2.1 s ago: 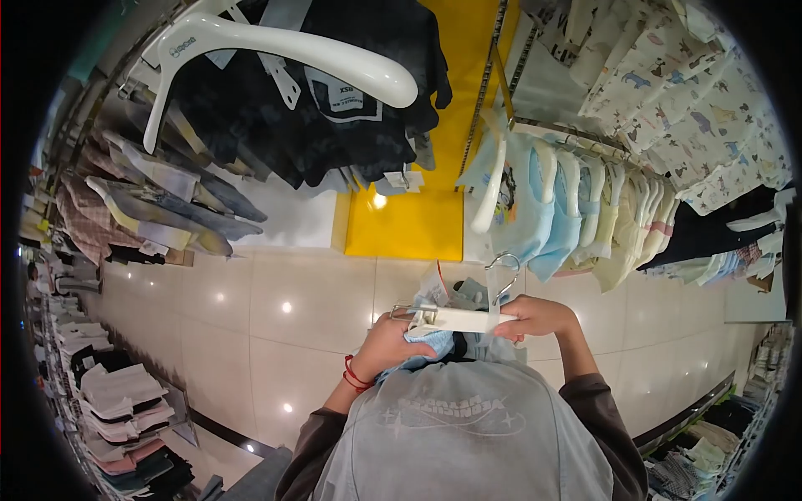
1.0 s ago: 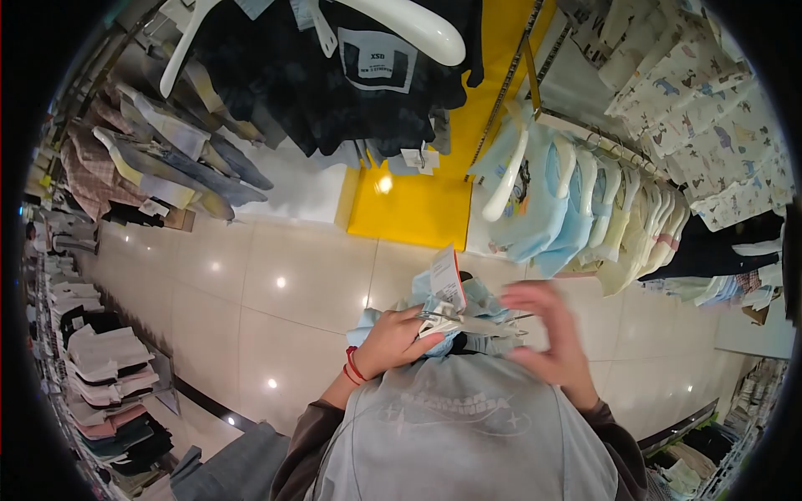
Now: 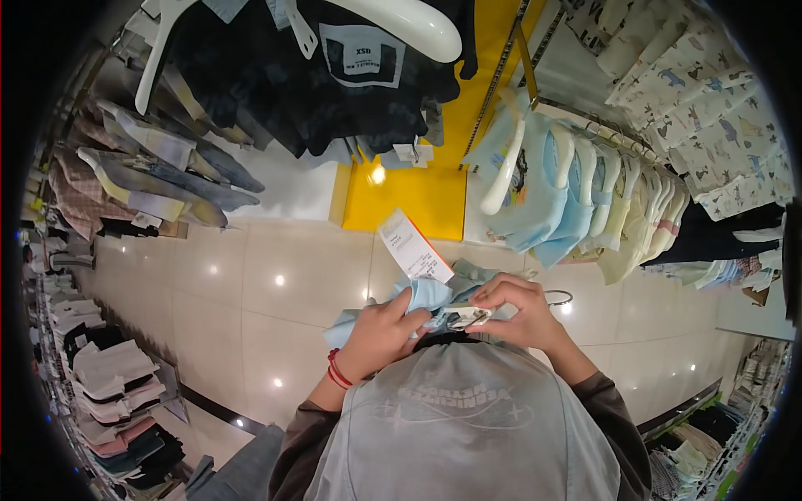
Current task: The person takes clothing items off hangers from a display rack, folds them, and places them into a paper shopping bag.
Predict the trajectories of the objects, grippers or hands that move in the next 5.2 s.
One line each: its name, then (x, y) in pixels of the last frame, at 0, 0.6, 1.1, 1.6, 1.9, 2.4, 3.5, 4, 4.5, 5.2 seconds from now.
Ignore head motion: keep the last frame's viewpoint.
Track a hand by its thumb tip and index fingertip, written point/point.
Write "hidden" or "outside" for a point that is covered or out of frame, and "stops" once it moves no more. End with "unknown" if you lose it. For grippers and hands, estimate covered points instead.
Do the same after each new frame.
white clip hanger with plastic strap: (469, 317) (478, 312) (471, 277) (451, 250) (440, 278) (502, 325) (422, 320) (430, 318) (436, 324) (475, 312)
light blue shorts: (434, 322) (441, 321) (446, 324) (436, 302) (467, 306) (509, 316) (483, 309) (490, 309) (491, 318) (513, 309)
light blue T-shirt: (395, 304) (405, 292) (415, 280) (383, 364) (389, 361) (396, 326) (394, 304) (395, 310) (398, 326) (428, 305)
left hand: (425, 328)/(423, 320) (431, 325)/(428, 315) (440, 313)/(436, 287) (390, 315)/(372, 277) (386, 337)/(370, 304) (407, 348)/(408, 329) (429, 273)/(428, 260) (432, 271)/(417, 269) (438, 279)/(419, 277) (447, 283)/(450, 289)
right hand: (472, 331)/(482, 308) (467, 331)/(476, 302) (497, 345)/(500, 318) (473, 284)/(472, 249) (519, 269)/(510, 225) (543, 288)/(518, 267) (494, 280)/(503, 265) (498, 271)/(506, 256) (492, 276)/(501, 258) (531, 270)/(541, 257)

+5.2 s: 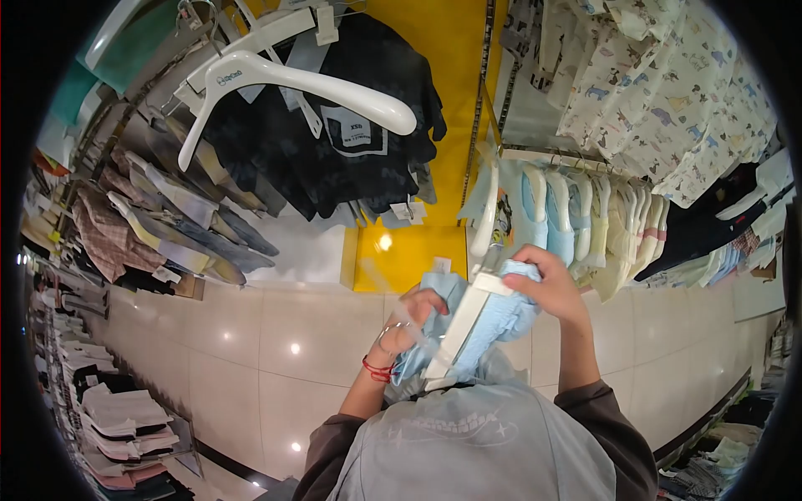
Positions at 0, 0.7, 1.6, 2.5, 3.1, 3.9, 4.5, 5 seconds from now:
white clip hanger with plastic strap: (461, 324) (490, 312) (510, 335) (557, 310) (553, 252) (535, 198) stops
light blue shorts: (494, 318) (515, 315) (523, 350) (540, 327) (528, 281) (513, 232) stops
light blue T-shirt: (424, 326) (410, 358) (423, 357) (437, 338) (432, 328) (412, 306) (403, 313) (404, 323)
left hand: (436, 304)/(442, 313) (460, 359)/(462, 350) (493, 364)/(482, 357) (433, 319)/(436, 329) (430, 315)/(433, 324) (411, 299)/(411, 293) (402, 312)/(395, 290) (389, 324)/(391, 293)
right hand: (502, 282)/(511, 272) (533, 269)/(546, 247) (529, 302)/(533, 290) (571, 289)/(570, 303) (558, 204)/(553, 220) (539, 155)/(535, 169) (544, 199)/(557, 184) (449, 260)/(462, 231)

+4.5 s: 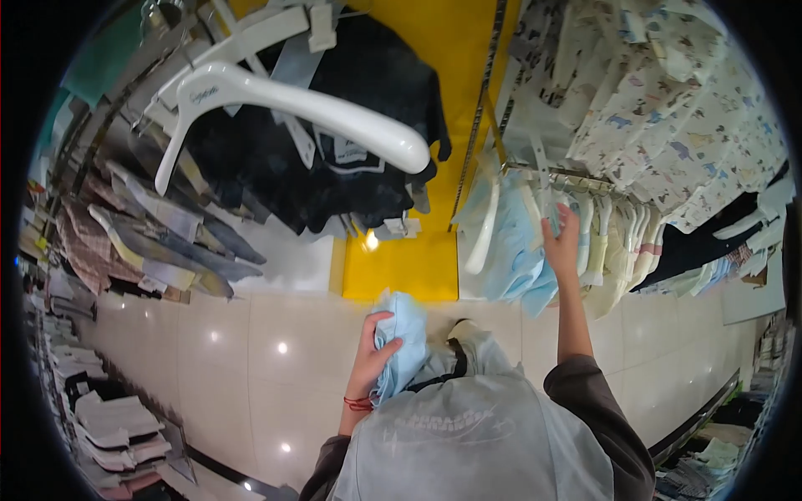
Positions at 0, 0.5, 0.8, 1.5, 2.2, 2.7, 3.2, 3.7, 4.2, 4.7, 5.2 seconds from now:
light blue T-shirt: (401, 342) (402, 351) (410, 357) (417, 354) (444, 340) (447, 347) (494, 368) (515, 356) (494, 351) (507, 338) (516, 328)
left hand: (400, 341)/(392, 318) (387, 353)/(387, 320) (395, 358)/(395, 327) (445, 365)/(446, 339) (402, 329)/(395, 316) (412, 329)/(431, 316) (479, 342)/(470, 326) (507, 352)/(495, 335) (443, 341)/(441, 325) (477, 329)/(474, 318) (491, 346)/(480, 319)
right hand: (547, 220)/(560, 205) (449, 287)/(462, 255) (437, 276)/(445, 250) (437, 317)/(429, 312) (489, 306)/(466, 305) (508, 326)/(511, 298) (499, 350)/(499, 342) (517, 333)/(521, 309) (525, 333)/(525, 320) (517, 324)/(508, 322) (492, 325)/(483, 335)

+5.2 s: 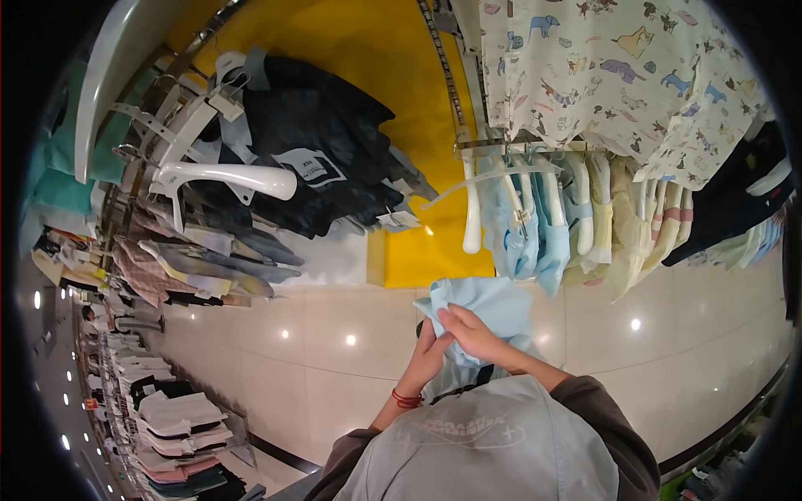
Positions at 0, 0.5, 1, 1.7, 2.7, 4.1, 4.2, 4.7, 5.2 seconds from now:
light blue T-shirt: (476, 316) (415, 306) (385, 272) (363, 312) (349, 317) (345, 299) (356, 303) (414, 336) (393, 333)
white plastic shirt hanger: (472, 207) (472, 207) (472, 207) (475, 178) (463, 186) (471, 298) (476, 308) (488, 324) (463, 358)
left hand: (450, 334)/(444, 307) (381, 299)/(390, 286) (326, 250)/(332, 251) (346, 290)/(349, 294) (335, 300)/(337, 302) (328, 292)/(325, 286) (335, 297)/(332, 293) (393, 341)/(378, 338) (412, 350)/(406, 345)
right hand: (440, 313)/(437, 323) (440, 302)/(448, 304) (455, 278)/(461, 273) (457, 175)/(485, 153) (452, 171)/(465, 177) (483, 318)/(502, 309) (490, 323)/(504, 316) (496, 338)/(505, 326) (470, 366)/(463, 352)

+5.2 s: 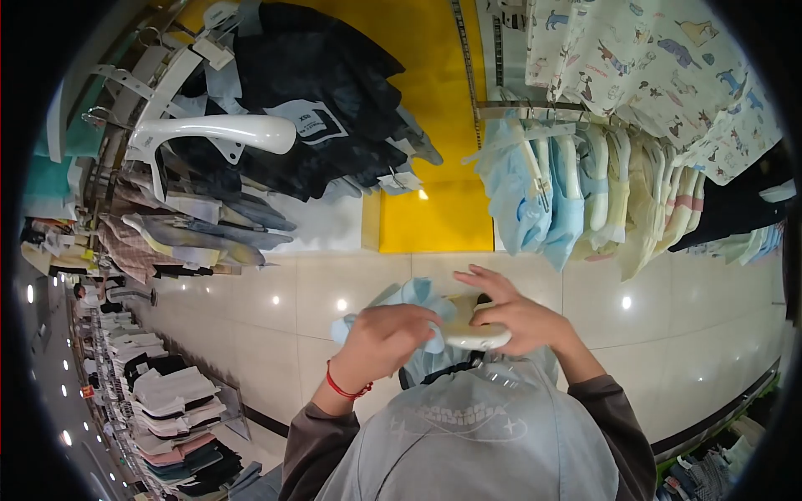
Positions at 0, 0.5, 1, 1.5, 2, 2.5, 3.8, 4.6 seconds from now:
light blue T-shirt: (407, 313) (447, 365) (428, 312) (438, 277) (449, 302) (454, 287) (484, 292) (498, 299)
white plastic shirt hanger: (474, 336) (475, 319) (477, 300) (482, 282) (492, 295) (495, 299) (472, 300) (472, 297)
left hand: (428, 332)/(424, 327) (447, 351)/(443, 349) (396, 311)/(389, 294) (385, 304)/(393, 286) (406, 313)/(411, 300) (435, 306)/(440, 298) (431, 327)/(411, 311) (439, 336)/(427, 314)
right hand: (486, 347)/(479, 331) (458, 373)/(444, 364) (495, 316)/(502, 301) (514, 292)/(520, 277) (523, 302)/(528, 290) (489, 317)/(491, 298) (593, 249)/(549, 256) (576, 228)/(543, 245)

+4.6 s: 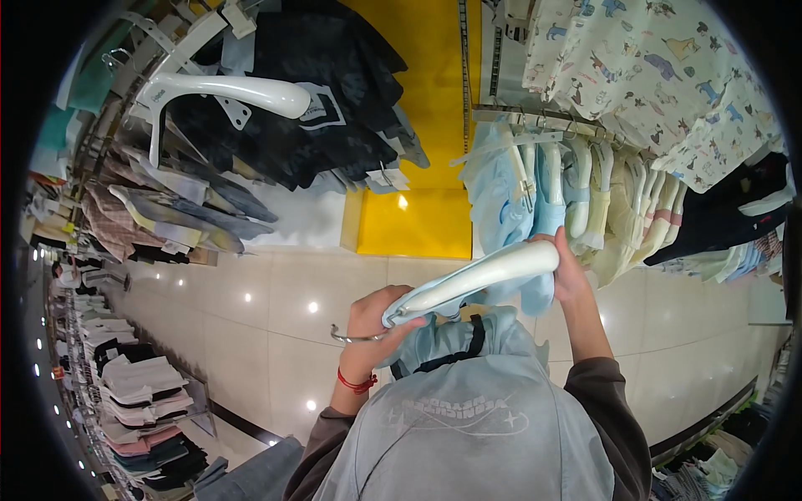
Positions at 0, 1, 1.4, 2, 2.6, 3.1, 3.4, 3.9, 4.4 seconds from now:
light blue T-shirt: (482, 286) (446, 288) (436, 283) (403, 287) (388, 298) (391, 309) (413, 315) (396, 327) (429, 320)
white plastic shirt hanger: (457, 283) (447, 285) (436, 281) (415, 283) (403, 290) (411, 306) (408, 311) (426, 297) (445, 302)
left hand: (425, 316)/(413, 295) (375, 271)/(388, 276) (356, 263)/(369, 264) (312, 247)/(336, 252) (303, 253)/(324, 260) (301, 259)/(318, 263) (341, 262)/(349, 267) (437, 290)/(433, 286) (427, 314)/(409, 297)
right hand: (558, 225)/(527, 240) (522, 246)/(511, 251) (511, 254)/(512, 245) (507, 292)/(494, 277) (486, 322)/(495, 310) (478, 353)/(490, 342) (479, 339)/(492, 326) (440, 331)/(449, 297) (485, 325)/(488, 282)

